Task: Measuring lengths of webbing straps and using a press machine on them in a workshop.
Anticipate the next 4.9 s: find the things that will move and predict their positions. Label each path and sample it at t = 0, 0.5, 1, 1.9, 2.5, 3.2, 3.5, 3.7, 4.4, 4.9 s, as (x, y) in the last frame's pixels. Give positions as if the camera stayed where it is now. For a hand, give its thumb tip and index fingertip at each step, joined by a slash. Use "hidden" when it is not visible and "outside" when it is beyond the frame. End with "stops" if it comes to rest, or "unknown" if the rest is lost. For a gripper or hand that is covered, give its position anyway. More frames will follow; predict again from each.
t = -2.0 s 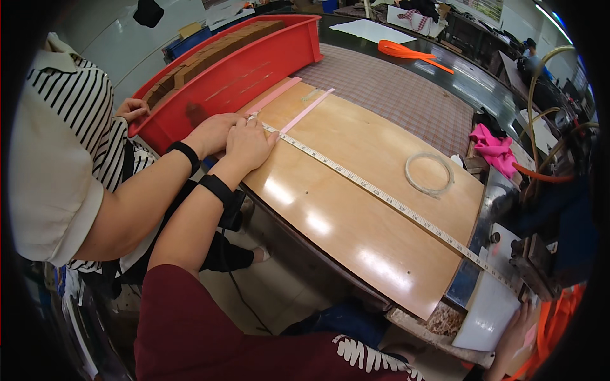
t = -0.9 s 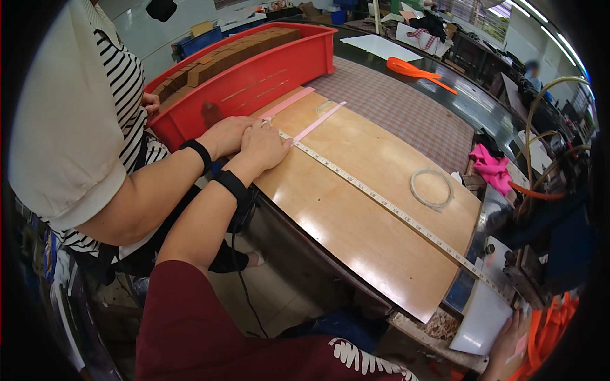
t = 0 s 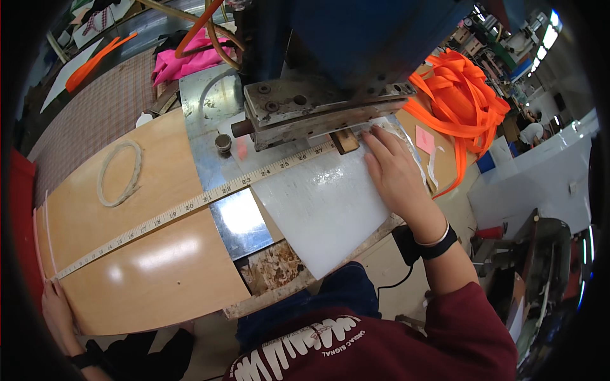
white measuring tape: (157, 221) (151, 231) (149, 228) (126, 228) (125, 229) stops
right hand: (369, 157)/(369, 135) (373, 157)/(371, 135) (374, 160)/(371, 138) (386, 140)/(383, 122) stops

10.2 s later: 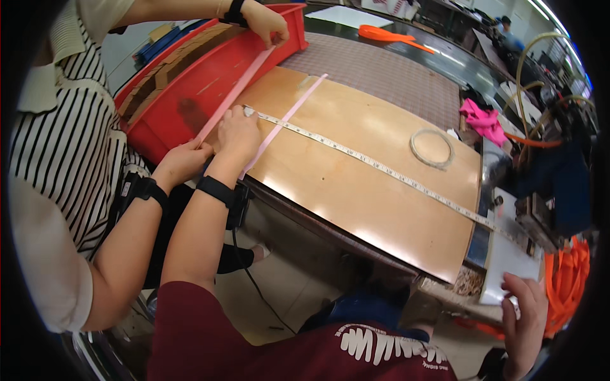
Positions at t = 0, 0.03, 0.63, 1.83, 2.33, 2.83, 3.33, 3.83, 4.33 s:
white measuring tape: (391, 171) (390, 171) (272, 123) (327, 196) (434, 345) (440, 293) (419, 214) (405, 196) (426, 197)
left hand: (258, 124)/(258, 122) (257, 124)/(257, 120) (250, 129)/(257, 116) (290, 108)/(287, 91) (448, 342)/(476, 339) (235, 85)/(238, 74) (225, 109)/(232, 105) (271, 141)/(257, 123) (243, 118)/(234, 109)
right hand: (508, 310)/(510, 287) (498, 306)/(499, 283) (286, 112)/(289, 94) (366, 292)/(351, 274) (417, 366)/(435, 330) (495, 363)/(494, 358) (536, 279)/(536, 281) (542, 274)/(544, 274) (536, 268)/(540, 267)

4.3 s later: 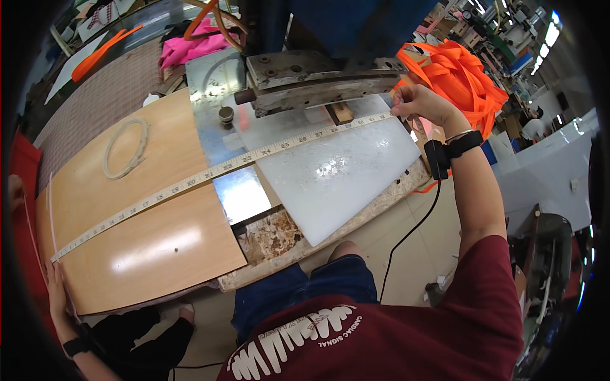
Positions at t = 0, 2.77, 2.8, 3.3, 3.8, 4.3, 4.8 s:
white measuring tape: (157, 198) (156, 196) (155, 196) (147, 202) (145, 208) (118, 207) (117, 207)
right hand: (394, 114)/(400, 108) (383, 126)/(390, 107) (383, 127)/(390, 107) (384, 127)/(390, 107) (386, 128)/(392, 107) (395, 116)/(392, 96) (388, 119)/(389, 100)

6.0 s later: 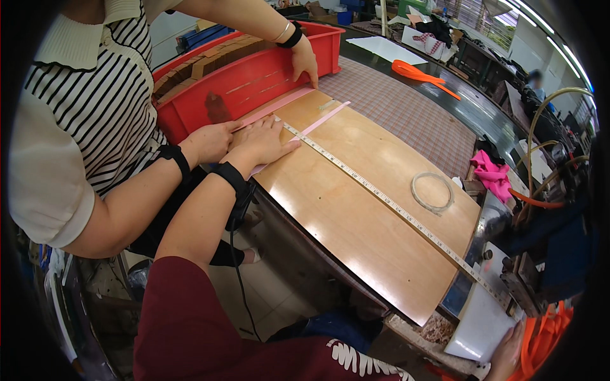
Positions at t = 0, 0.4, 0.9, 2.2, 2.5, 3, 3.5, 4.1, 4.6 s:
white measuring tape: (391, 205) (389, 205) (391, 205) (390, 204) (391, 205) (405, 216) (401, 210) stops

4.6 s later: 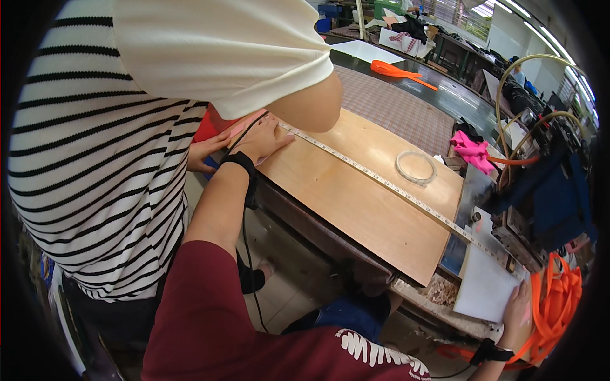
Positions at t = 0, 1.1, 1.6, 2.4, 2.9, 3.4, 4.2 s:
white measuring tape: (389, 185) (398, 190) (399, 190) (402, 197) (408, 198) (393, 189) (391, 182)
left hand: (292, 137)/(275, 117) (280, 138)/(265, 130) (273, 141)/(261, 137) (259, 123)/(255, 113) (271, 127)/(265, 118) (291, 129)/(285, 118) (289, 132)/(280, 129)

